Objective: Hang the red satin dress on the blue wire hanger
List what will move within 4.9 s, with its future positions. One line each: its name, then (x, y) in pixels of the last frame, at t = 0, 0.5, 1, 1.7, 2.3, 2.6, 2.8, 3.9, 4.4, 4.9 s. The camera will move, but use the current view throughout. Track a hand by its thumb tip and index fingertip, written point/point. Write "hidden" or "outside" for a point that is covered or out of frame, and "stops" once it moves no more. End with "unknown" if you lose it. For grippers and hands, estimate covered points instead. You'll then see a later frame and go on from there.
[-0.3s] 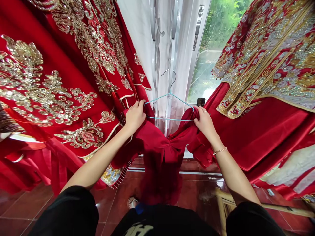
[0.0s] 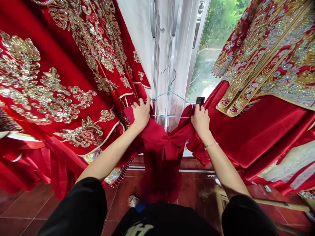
red satin dress: (163, 148) (163, 146) (163, 174) (168, 181) (168, 175) (165, 173) (165, 174) (167, 174) (161, 176) (154, 177)
left hand: (143, 108)/(147, 98) (122, 103)/(127, 100) unknown
right hand: (196, 115)/(195, 106) (208, 120)/(208, 116) (195, 150)/(194, 142) (188, 164)/(185, 157) (192, 157)/(198, 145) (188, 155)/(195, 142) (189, 155)/(195, 142) (193, 161)/(188, 151) unknown

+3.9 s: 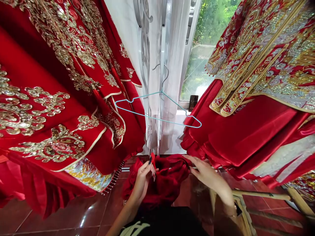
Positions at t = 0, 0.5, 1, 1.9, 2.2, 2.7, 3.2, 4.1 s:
red satin dress: (160, 182) (153, 184) (146, 187) (149, 185) (160, 178) (160, 167) (152, 161) (155, 157)

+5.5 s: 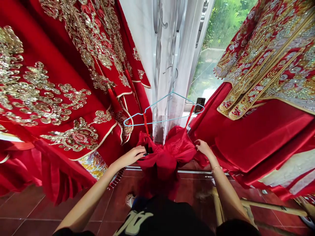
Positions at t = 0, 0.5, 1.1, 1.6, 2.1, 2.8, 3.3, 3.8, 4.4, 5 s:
red satin dress: (165, 161) (162, 164) (162, 162) (162, 156) (161, 160) (162, 159) (159, 155) (163, 150) stops
left hand: (146, 153)/(142, 157) (136, 148)/(135, 146) (127, 146)/(127, 146) (126, 112)/(118, 109) (127, 117)/(122, 113) (125, 112)/(119, 108) (127, 112)/(123, 105) (131, 109)/(125, 101) (133, 102)/(128, 93) (142, 104)/(139, 87)
right hand: (195, 145)/(194, 143) (188, 150)/(191, 149) (206, 139)/(207, 137) (222, 121)/(232, 109) (189, 150)/(193, 151) (217, 138)/(215, 137) (202, 147)/(202, 143) (212, 124)/(233, 112) (199, 118)/(201, 98) (200, 115)/(195, 115)

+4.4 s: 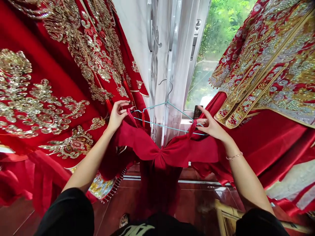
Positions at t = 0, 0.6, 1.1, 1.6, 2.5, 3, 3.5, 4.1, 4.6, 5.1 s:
left hand: (130, 112)/(125, 103) (138, 114)/(136, 98) (126, 139)/(129, 134) (125, 130)/(123, 132) unknown
right hand: (195, 127)/(196, 107) (196, 125)/(191, 124) (209, 137)/(208, 125) (205, 134)/(194, 132) (209, 121)/(196, 116) (197, 116)/(198, 120) (186, 110)/(187, 115) (188, 120)/(185, 111) unknown

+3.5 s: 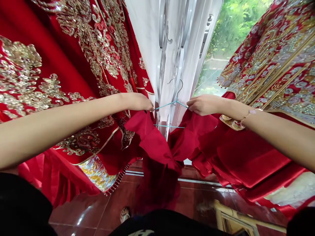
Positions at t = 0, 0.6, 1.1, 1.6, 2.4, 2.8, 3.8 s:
left hand: (148, 103)/(149, 106) (148, 121)/(150, 106) unknown
right hand: (193, 110)/(194, 114) (194, 119)/(191, 110) unknown

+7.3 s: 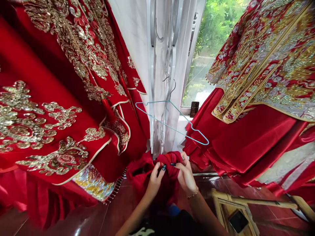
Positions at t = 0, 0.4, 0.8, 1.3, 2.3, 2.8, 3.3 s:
red satin dress: (157, 176) (154, 180) (158, 183) (153, 189) (160, 161) (160, 166) (158, 170)
left hand: (163, 168)/(163, 163) (167, 173)/(163, 176) (154, 164)/(155, 171) (172, 177)/(170, 184) (118, 140)/(119, 132) (128, 131)/(130, 131) unknown
right hand: (173, 165)/(178, 161) (172, 166)/(177, 163) (182, 165)/(185, 162) (171, 169)/(166, 163) (195, 114)/(194, 110) (195, 117)/(194, 112) (198, 126)/(197, 120)

